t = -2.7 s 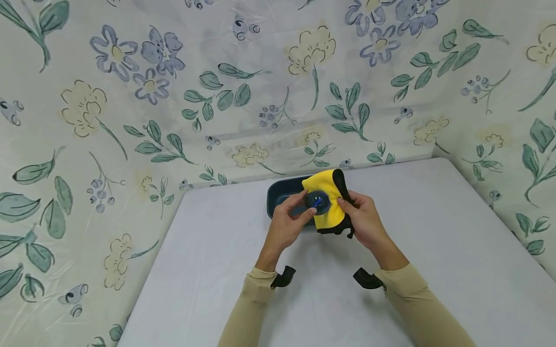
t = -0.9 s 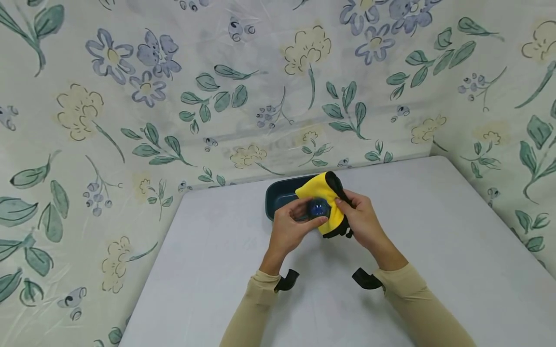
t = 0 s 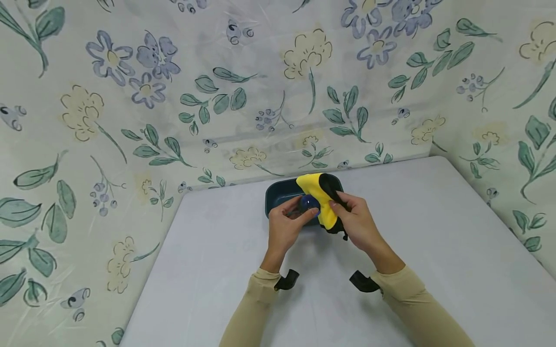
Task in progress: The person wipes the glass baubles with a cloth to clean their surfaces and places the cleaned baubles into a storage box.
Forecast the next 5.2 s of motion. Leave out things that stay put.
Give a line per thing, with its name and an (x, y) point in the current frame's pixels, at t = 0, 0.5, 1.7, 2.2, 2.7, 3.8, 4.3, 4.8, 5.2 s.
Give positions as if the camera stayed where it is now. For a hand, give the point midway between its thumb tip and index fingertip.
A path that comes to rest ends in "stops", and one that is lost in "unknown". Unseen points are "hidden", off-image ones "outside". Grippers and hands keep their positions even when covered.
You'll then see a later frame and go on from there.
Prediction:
yellow cloth with black trim: (325, 200) (323, 205) (327, 206) (325, 209) (326, 207) (321, 205) (318, 207) (321, 210) (323, 212)
right hand: (313, 197) (312, 198) (317, 198) (313, 201) (316, 200) (307, 203) (305, 206) (310, 203) (312, 202)

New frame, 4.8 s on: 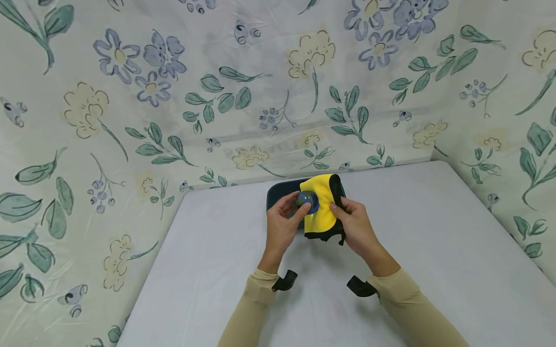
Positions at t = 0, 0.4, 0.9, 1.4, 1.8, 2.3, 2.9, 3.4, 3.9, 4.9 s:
blue-green glass bauble: (308, 201) (311, 203) (311, 202) (308, 205) (309, 205) (317, 211) (314, 214) (307, 208) (307, 205) (310, 209)
left hand: (290, 197) (294, 199) (291, 197) (292, 198) (294, 201) (302, 208) (302, 211) (293, 204) (291, 201) (295, 205)

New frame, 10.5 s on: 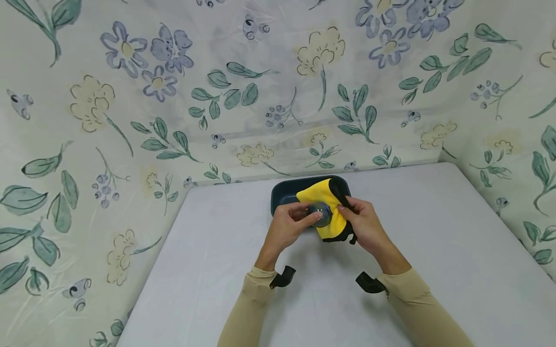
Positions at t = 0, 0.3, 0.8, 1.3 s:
blue-green glass bauble: (319, 214) (316, 214) (310, 208) (298, 197)
yellow cloth with black trim: (331, 206) (329, 204) (331, 204) (344, 195)
left hand: (304, 209) (301, 209) (294, 203) (281, 194)
right hand: (320, 202) (318, 202) (323, 200) (341, 186)

